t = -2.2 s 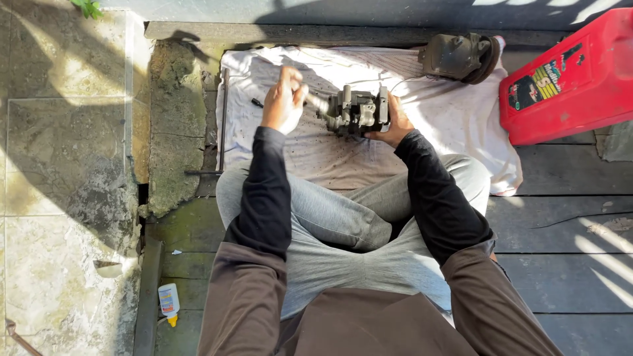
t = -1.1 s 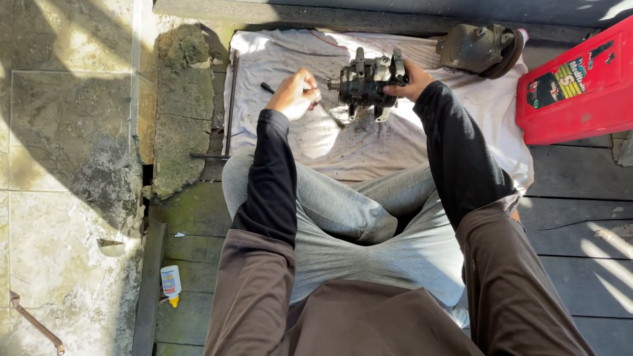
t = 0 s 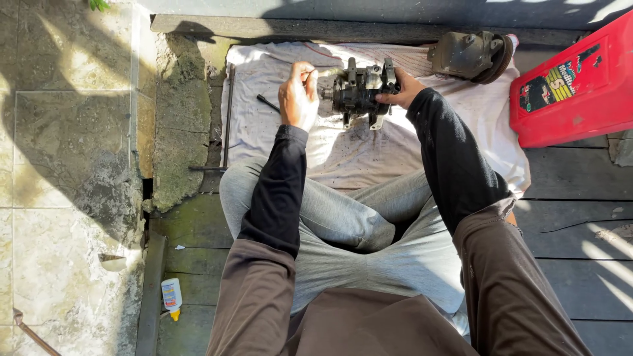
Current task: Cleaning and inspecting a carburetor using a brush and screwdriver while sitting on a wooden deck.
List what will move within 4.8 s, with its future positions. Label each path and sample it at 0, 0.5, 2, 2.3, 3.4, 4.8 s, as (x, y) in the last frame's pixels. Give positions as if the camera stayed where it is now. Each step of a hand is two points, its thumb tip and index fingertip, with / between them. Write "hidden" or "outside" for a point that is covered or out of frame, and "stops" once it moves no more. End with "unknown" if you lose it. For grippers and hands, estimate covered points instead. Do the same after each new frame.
grey metal carburetor body: (362, 93) (361, 94) (362, 112) (374, 113) (360, 115) (393, 110)
small brush with red-tipped handle: (315, 76) (328, 110) (340, 88) (360, 91) (333, 92) (349, 93)
left hand: (313, 75)/(310, 70) (330, 105)/(330, 107) (341, 83)/(338, 77) (360, 83)/(360, 65) (327, 81)/(323, 72) (341, 87)/(334, 64)
right hand: (378, 100)/(380, 71) (368, 101)/(377, 77) (372, 125)/(389, 90) (371, 127)/(395, 89) (365, 135)/(403, 82) (434, 101)/(428, 92)

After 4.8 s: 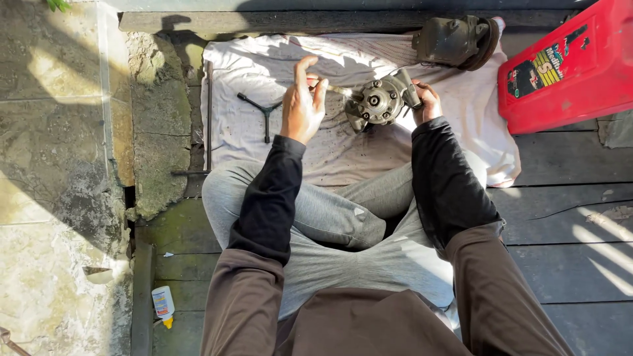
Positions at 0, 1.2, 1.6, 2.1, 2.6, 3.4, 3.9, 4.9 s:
small brush with red-tipped handle: (330, 88) (355, 81) (362, 81) (366, 84) (367, 66) (357, 58) (362, 81) (354, 81)
left hand: (322, 82)/(312, 59) (357, 85)/(349, 78) (354, 82)/(360, 74) (358, 89)/(364, 81) (359, 68)/(363, 61) (352, 64)/(357, 58) (356, 75)/(361, 69) (360, 77)/(356, 81)
right hand: (419, 91)/(413, 81) (413, 76)/(405, 76) (413, 77)/(402, 80) (412, 77)/(402, 81) (413, 76)/(402, 79) (412, 74)/(402, 77) (411, 75)/(402, 79) (397, 74)/(397, 73)

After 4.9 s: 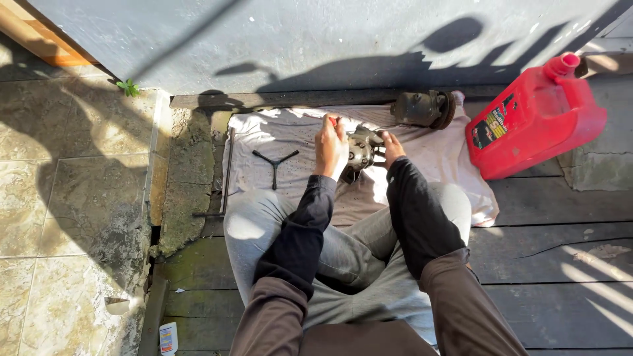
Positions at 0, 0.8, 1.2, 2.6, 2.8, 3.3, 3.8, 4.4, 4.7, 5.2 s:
left hand: (343, 120)/(341, 123) (336, 126)/(333, 127) (334, 127)/(329, 123) (341, 130)/(338, 131) (339, 130)/(336, 128) (332, 122)/(329, 119) (332, 126)/(327, 125) (330, 130)/(329, 129) (333, 132)/(330, 130) (335, 129)/(332, 129)

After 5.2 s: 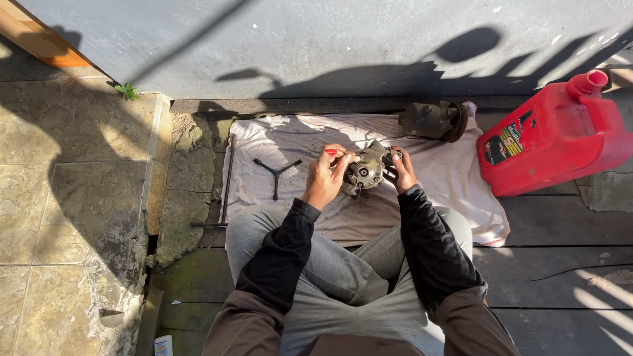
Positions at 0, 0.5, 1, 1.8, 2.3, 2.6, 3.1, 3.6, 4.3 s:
small brush with red-tipped handle: (344, 154) (344, 149) (361, 174) (341, 160) (340, 159) (366, 165) (359, 154) (359, 158) (339, 153)
left hand: (350, 153)/(347, 153) (344, 151)/(342, 148) (364, 173)/(366, 173) (344, 161)/(344, 157) (341, 157)/(338, 155) (366, 163)/(369, 160) (347, 162)/(354, 159) (356, 156)/(360, 151) (331, 148)/(333, 148)

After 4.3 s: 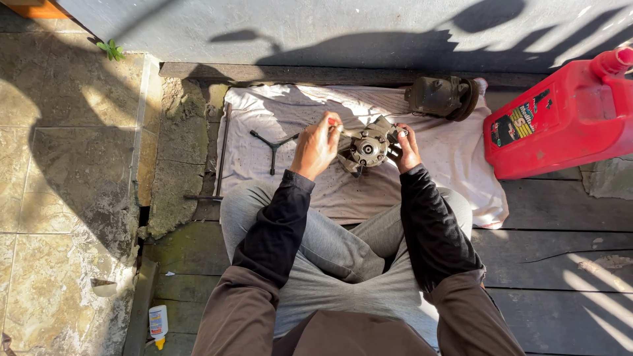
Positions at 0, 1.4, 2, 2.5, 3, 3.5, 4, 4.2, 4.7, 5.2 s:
grey metal carburetor body: (370, 147) (378, 137) (377, 137) (376, 134) (385, 136) (375, 138) (371, 144) stops
small brush with red-tipped handle: (343, 131) (336, 127) (344, 134) (345, 131) (377, 131) (354, 115) (357, 127) (356, 118) (365, 124) (338, 126)
left hand: (335, 126)/(337, 125) (336, 122)/(332, 121) (345, 130)/(342, 128) (347, 130)/(344, 128) (375, 131)/(378, 122) (354, 115)/(354, 111) (356, 126)/(355, 122) (355, 121)/(355, 116) (364, 124)/(363, 119) (337, 122)/(337, 121)
right hand: (400, 129)/(398, 123) (399, 128)/(407, 123) (398, 128)/(408, 124) (397, 128)/(409, 124) (397, 131)/(409, 125) (395, 131)/(407, 124) (388, 136)/(402, 125) stops

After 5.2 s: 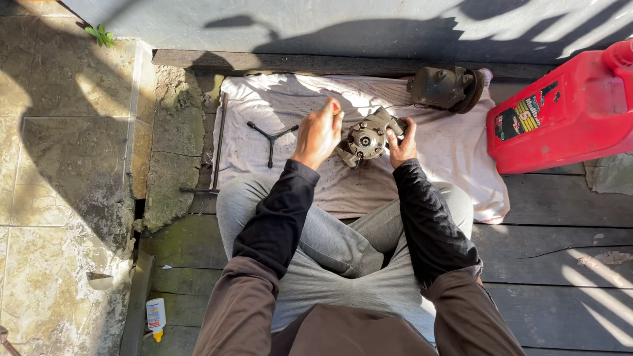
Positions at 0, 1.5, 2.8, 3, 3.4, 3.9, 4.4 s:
small brush with red-tipped handle: (339, 118) (367, 116) (361, 122) (353, 116) (358, 116) (358, 119) (354, 121)
left hand: (338, 114)/(338, 112) (361, 119)/(366, 111) (360, 120)/(359, 115) (349, 115)/(352, 111) (357, 118)/(357, 112) (360, 121)/(358, 117) (352, 121)/(352, 118)
right hand: (388, 128)/(402, 117) (399, 123)/(403, 118) (402, 127)/(403, 121) (401, 127)/(403, 120) (399, 126)/(402, 120) (397, 127)/(401, 111) (397, 132)/(403, 122)

